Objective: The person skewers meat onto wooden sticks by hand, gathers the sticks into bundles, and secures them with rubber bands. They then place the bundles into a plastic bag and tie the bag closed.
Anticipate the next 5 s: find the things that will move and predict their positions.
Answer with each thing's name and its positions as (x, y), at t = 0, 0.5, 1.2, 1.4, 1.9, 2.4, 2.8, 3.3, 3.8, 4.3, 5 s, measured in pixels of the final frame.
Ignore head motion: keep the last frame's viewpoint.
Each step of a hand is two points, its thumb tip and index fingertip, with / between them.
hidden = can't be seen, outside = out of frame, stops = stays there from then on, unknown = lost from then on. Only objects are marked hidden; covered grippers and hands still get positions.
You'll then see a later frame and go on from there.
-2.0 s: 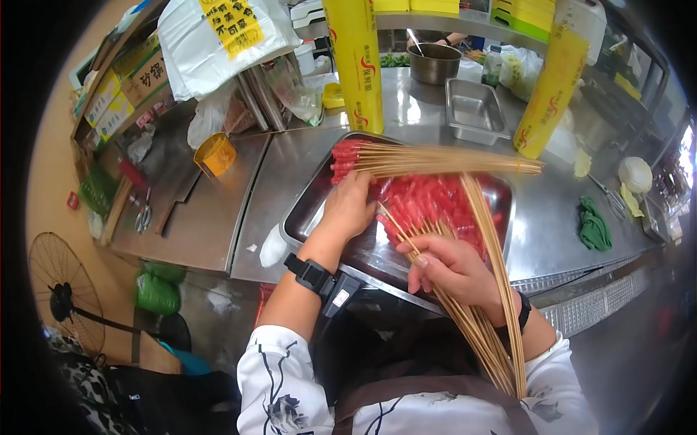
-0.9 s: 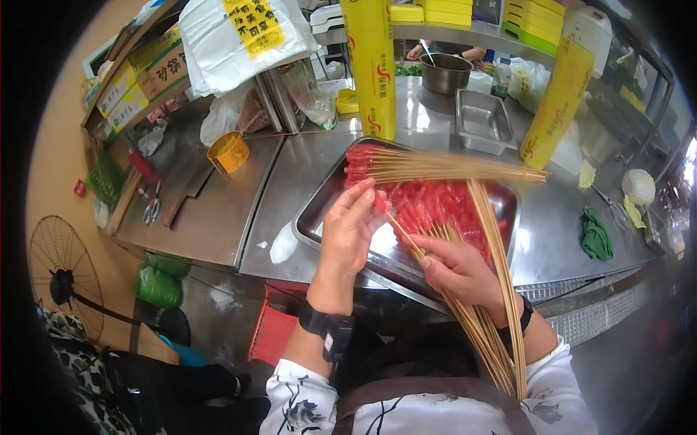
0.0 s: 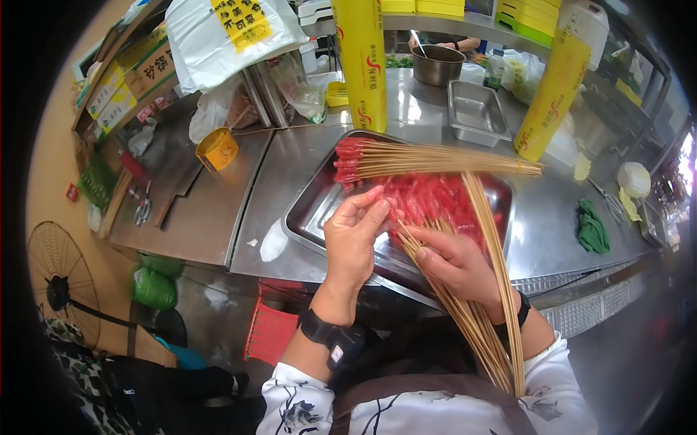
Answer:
bundle of meat skewers: (463, 313) (462, 310) (481, 318) (478, 323) (477, 323) (469, 316) (468, 318) (474, 318) (468, 313) stops
bundle of bare wooden skewers: (501, 272) (501, 271) (506, 284) (504, 288) (501, 289) (504, 283) (500, 279) (504, 286) (505, 283) (501, 271) (500, 274)
wooden skewer: hidden hidden hidden hidden hidden (464, 276) (460, 279) (456, 282) (452, 285) (441, 277) (443, 274)
left hand: (379, 204)/(379, 192) (385, 212)/(385, 198) (392, 222)/(385, 202) (411, 200)/(405, 178) (462, 191)/(452, 183) (414, 197)/(404, 190) (421, 196)/(421, 187) (467, 182)/(462, 180) (390, 202)/(390, 200) (381, 191)/(376, 183) (359, 194)/(359, 189)
right hand: (419, 256)/(406, 226) (421, 255)/(407, 230) (423, 295)/(406, 284) (416, 293)/(401, 289) (415, 294)/(403, 292) (432, 258)/(404, 251) (416, 270)/(398, 269) (415, 278)/(398, 276) (426, 250)/(404, 256) (423, 255)/(402, 253) (423, 255)/(400, 242)

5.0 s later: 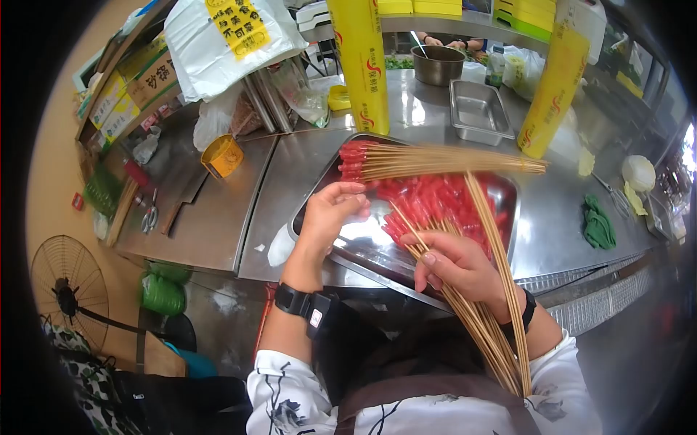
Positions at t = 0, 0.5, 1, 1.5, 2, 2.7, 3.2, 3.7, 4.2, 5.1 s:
piece of red meat: hidden hidden (365, 202) (378, 197) (385, 233) (360, 202) (378, 200) (374, 199) (389, 204) hidden
left hand: (363, 197)/(363, 193) (368, 208)/(361, 193) (357, 194)/(361, 183) (365, 194)/(367, 176) (388, 233)/(384, 227) (349, 200)/(357, 179) (364, 194)/(366, 179) (367, 196)/(367, 177) (385, 203)/(390, 185) (386, 216)/(387, 199)
right hand: (428, 257)/(404, 244) (426, 257)/(404, 246) (427, 256)/(404, 238) (424, 258)/(405, 226) (428, 255)/(409, 224) (427, 254)/(409, 225) (424, 260)/(405, 231) (422, 258)/(404, 231) (426, 254)/(407, 227) (426, 257)/(414, 234)

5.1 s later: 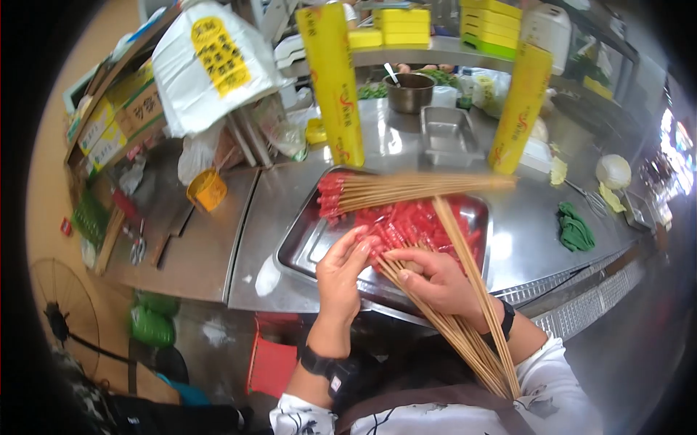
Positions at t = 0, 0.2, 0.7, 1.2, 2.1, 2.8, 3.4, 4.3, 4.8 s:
bundle of meat skewers: (449, 324) (461, 332) (463, 334) (450, 321) (450, 325) (446, 325) (447, 325) (447, 325) (460, 332)
wooden skewer: hidden hidden hidden (448, 302) (421, 292) (423, 301) (425, 301) (430, 301) hidden
piece of red meat: hidden hidden hidden hidden hidden (351, 226) (355, 231) (371, 236) hidden
left hand: (363, 243)/(363, 227) (377, 251)/(370, 230) (439, 215)/(434, 216) (384, 227)/(383, 225) (358, 237)/(360, 225) (345, 220)/(346, 207) (349, 224)/(347, 208) (367, 238)/(363, 223) (372, 251)/(365, 236)
right hand: (401, 277)/(389, 258) (403, 301)/(385, 284) (399, 309)/(386, 306) (414, 266)/(385, 268) (403, 281)/(382, 271) (398, 279)/(378, 255) (398, 279)/(379, 256) (399, 276)/(381, 257) (403, 305)/(386, 295)

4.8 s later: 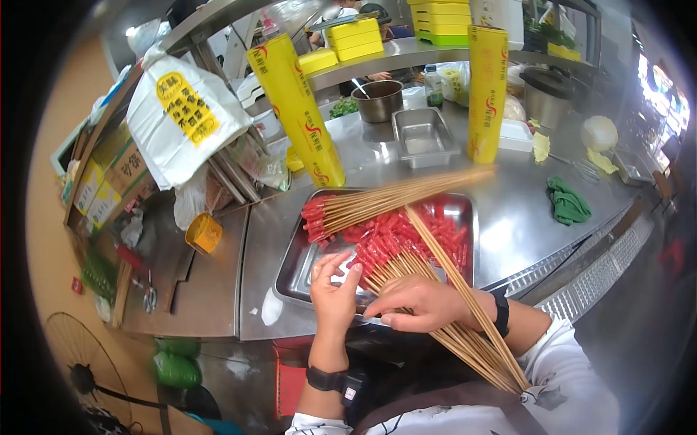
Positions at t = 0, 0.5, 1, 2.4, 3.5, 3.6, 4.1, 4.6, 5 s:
bundle of meat skewers: (450, 334) (454, 335) (451, 331) (432, 327) (435, 328) (436, 328) (437, 328) (439, 332) (436, 327)
piece of red meat: hidden hidden hidden (331, 251) (346, 260) (349, 260) (359, 262) hidden hidden
left hand: (357, 268)/(348, 255) (418, 225)/(415, 231) (356, 253)/(355, 254) (325, 244)/(326, 232) (332, 255)/(332, 243) (336, 256)/(337, 245) (348, 258)/(349, 250) (361, 264)/(354, 257) (339, 253)/(346, 235)
right hand: (388, 315)/(371, 309) (387, 317)/(373, 317) (392, 284)/(367, 282) (384, 290)/(363, 273) (382, 291)/(367, 276) (382, 290)/(368, 276) (383, 287)/(369, 281) (387, 300)/(370, 281) (386, 314)/(376, 314)

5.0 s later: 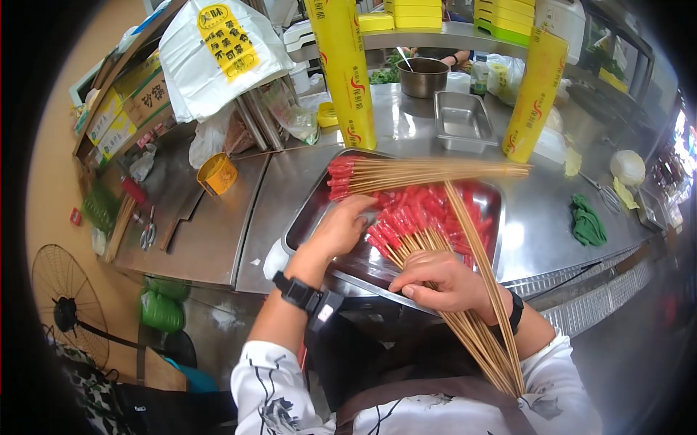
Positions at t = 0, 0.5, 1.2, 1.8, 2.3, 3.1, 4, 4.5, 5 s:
bundle of meat skewers: (455, 313) (454, 311) (452, 316) (461, 322) (444, 321) (435, 314) (435, 314) (440, 315) (434, 313)
bundle of bare wooden skewers: (489, 279) (486, 275) (484, 284) (486, 284) (478, 288) (478, 294) (477, 295) (480, 292) (474, 288)
white paper tissue: (274, 261) (274, 261) (274, 261) (274, 261) (274, 261) (274, 261) (259, 275) (277, 346) (274, 386)
left hand: (362, 217)/(373, 199) (373, 217)/(388, 194) (361, 224)/(363, 202) (437, 195)/(429, 186) (411, 199)/(407, 197) (258, 292)/(260, 277) (254, 308)/(247, 305) (270, 382)/(257, 382) outside
right hand: (407, 290)/(397, 288) (407, 286)/(397, 284) (403, 290)/(393, 288) (400, 297)/(390, 295) (406, 283)/(388, 280) (400, 283)/(389, 269) (400, 280)/(390, 268) (403, 280)/(395, 267) (403, 277)/(395, 264)

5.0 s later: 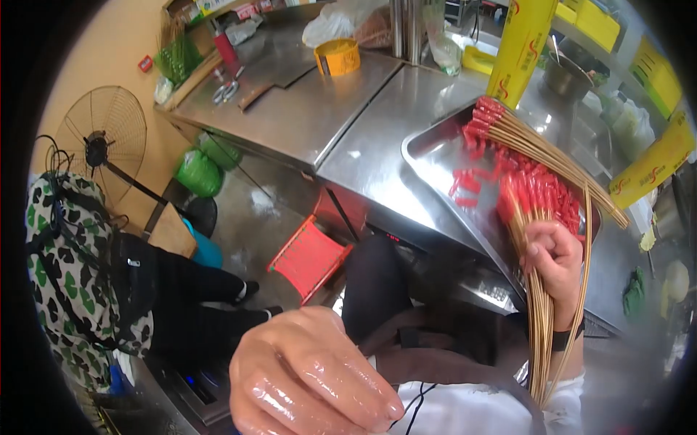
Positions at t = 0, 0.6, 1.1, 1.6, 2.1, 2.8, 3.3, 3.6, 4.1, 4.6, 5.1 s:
white paper tissue: (384, 315) (369, 411) (315, 354) (365, 366) (419, 347) (425, 335) (429, 325) (431, 318) (394, 283) (410, 345) hidden
left hand: outside/(321, 429) (334, 386)/(314, 377) (293, 334)/(281, 305) (331, 345)/(314, 316) (374, 344)/(350, 336) (388, 417)/(367, 413) (404, 403)/(375, 401) (406, 325)/(386, 282) (397, 256)/(397, 250) (392, 318)/(402, 296) outside/(472, 431)

